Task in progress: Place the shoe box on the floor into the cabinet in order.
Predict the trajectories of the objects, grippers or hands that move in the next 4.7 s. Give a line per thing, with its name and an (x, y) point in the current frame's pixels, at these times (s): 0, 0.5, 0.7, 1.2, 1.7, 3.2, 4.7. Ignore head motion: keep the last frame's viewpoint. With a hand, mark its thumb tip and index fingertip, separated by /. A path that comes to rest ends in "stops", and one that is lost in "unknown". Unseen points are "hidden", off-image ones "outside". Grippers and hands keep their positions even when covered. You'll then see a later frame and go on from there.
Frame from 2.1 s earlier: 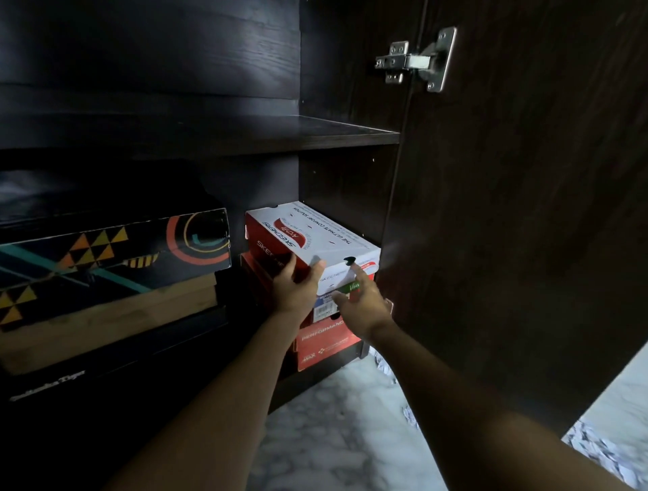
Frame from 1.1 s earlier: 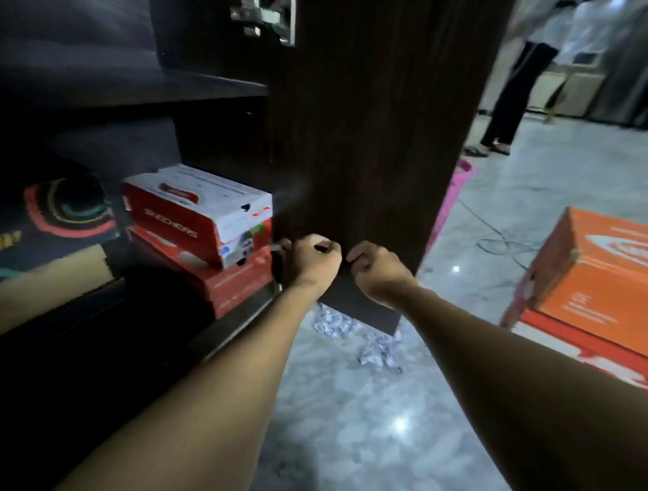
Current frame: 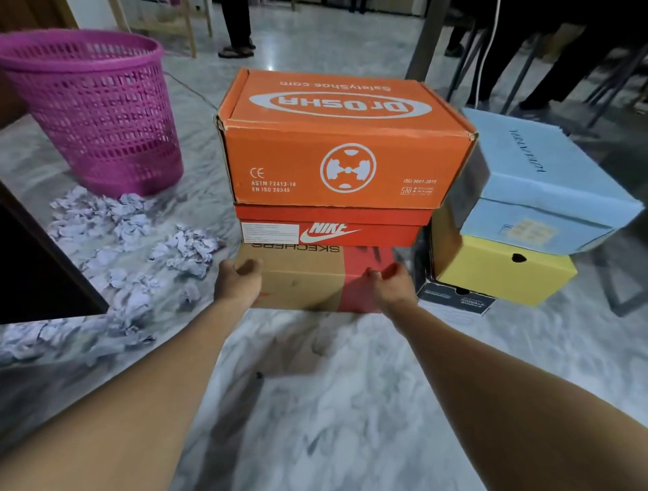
orange Dr. Osha shoe box: (342, 137) (341, 156) (333, 178) (304, 231) (311, 254) hidden hidden
red Nike shoe box: (332, 227) (330, 254) (325, 283) (313, 368) (313, 404) (313, 404) hidden
tan and red Skechers shoe box: (319, 277) (317, 311) (311, 356) (298, 465) outside stops
left hand: (257, 260)/(243, 263) (249, 301)/(226, 287) (237, 343)/(213, 323) (195, 466)/(164, 437) (10, 426)/(70, 411) unknown
right hand: (369, 268)/(385, 265) (375, 301)/(392, 296) (374, 337)/(395, 329) (378, 435)/(402, 404) (531, 383)/(516, 354) unknown

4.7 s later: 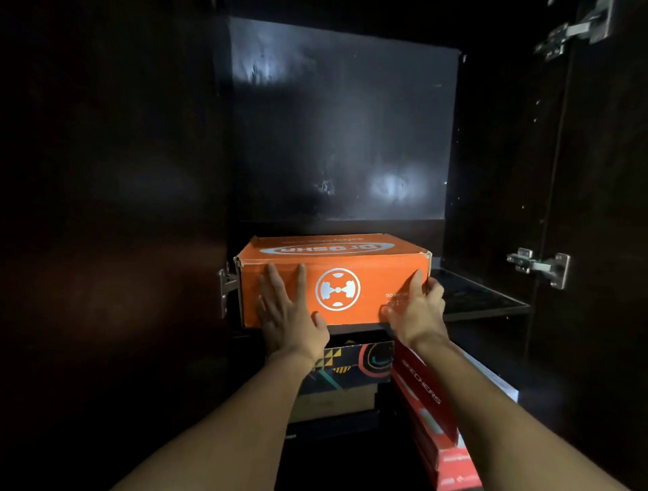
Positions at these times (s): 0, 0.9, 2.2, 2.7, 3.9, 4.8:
orange Dr. Osha shoe box: (334, 280) (327, 275) hidden hidden (348, 291) (348, 291)
red Nike shoe box: hidden hidden hidden hidden (605, 295) (345, 217)
left hand: (317, 312)/(297, 259) (347, 307)/(331, 274) outside outside (417, 258)/(406, 260) (311, 211)/(254, 189)
right hand: (385, 308)/(422, 268) (415, 310)/(420, 288) unknown

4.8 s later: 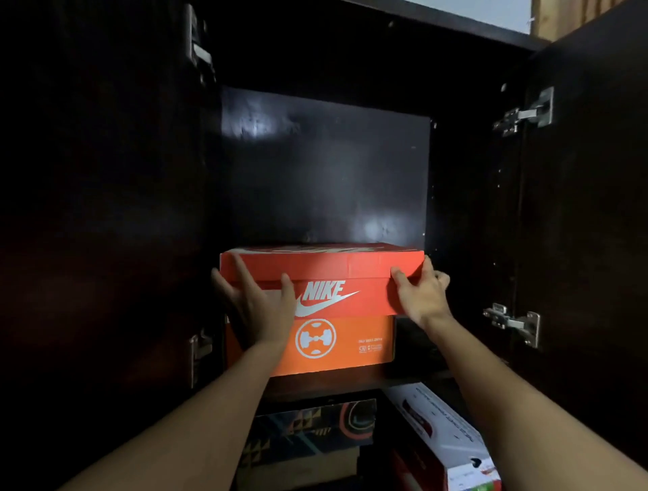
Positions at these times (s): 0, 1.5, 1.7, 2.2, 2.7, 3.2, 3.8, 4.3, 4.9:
red Nike shoe box: (322, 280) (308, 282) stops
tan and red Skechers shoe box: hidden hidden hidden hidden hidden hidden outside (542, 330) (359, 209)
left hand: (289, 273)/(233, 252) outside outside unknown
right hand: (395, 266)/(415, 257) outside outside unknown

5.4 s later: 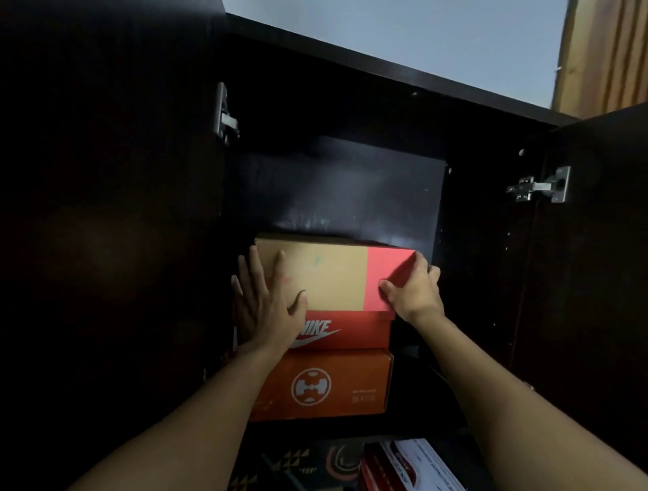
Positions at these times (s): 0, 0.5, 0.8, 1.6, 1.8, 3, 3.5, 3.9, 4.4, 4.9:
tan and red Skechers shoe box: (334, 275) (312, 266) stops
left hand: (302, 296)/(276, 250) (294, 288)/(268, 247) (297, 292)/(273, 251) outside outside unknown
right hand: (383, 280)/(415, 252) (345, 295)/(367, 262) (354, 291)/(369, 270) outside unknown

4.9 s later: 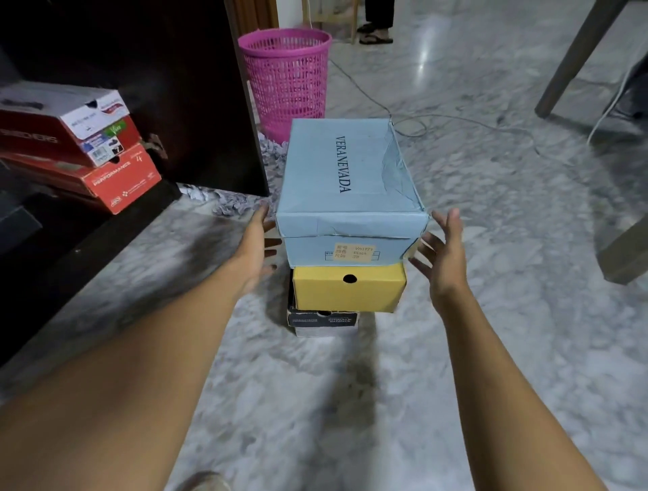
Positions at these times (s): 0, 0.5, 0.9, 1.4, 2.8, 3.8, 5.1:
light blue shoe box: (347, 192) (316, 166) outside outside outside outside outside
yellow shoe box: (348, 286) (348, 286) (348, 286) (348, 286) (348, 286) (348, 286) (313, 229)
left hand: (270, 198)/(288, 223) (260, 169)/(286, 183) outside/(52, 13) outside outside (195, 42)/(200, 52) (282, 233)/(292, 242)
right hand: (451, 211)/(427, 211) (379, 166)/(366, 168) outside outside outside (264, 84)/(261, 84) (342, 228)/(339, 226)

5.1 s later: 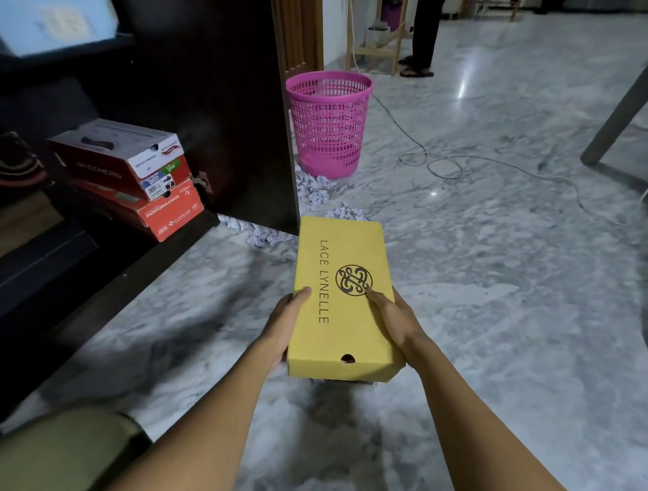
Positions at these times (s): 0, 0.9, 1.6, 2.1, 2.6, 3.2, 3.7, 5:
yellow shoe box: (342, 297) outside outside outside outside outside outside hidden
black GoWalk shoe box: (339, 382) (339, 382) (339, 382) (339, 382) (339, 382) (339, 382) (339, 382) (327, 327)
left hand: (312, 289)/(320, 295) outside outside outside outside outside (195, 67)/(199, 76) (320, 323)/(325, 337)
right hand: (370, 291)/(367, 285) outside outside outside outside outside (255, 80)/(250, 84) (352, 324)/(343, 328)

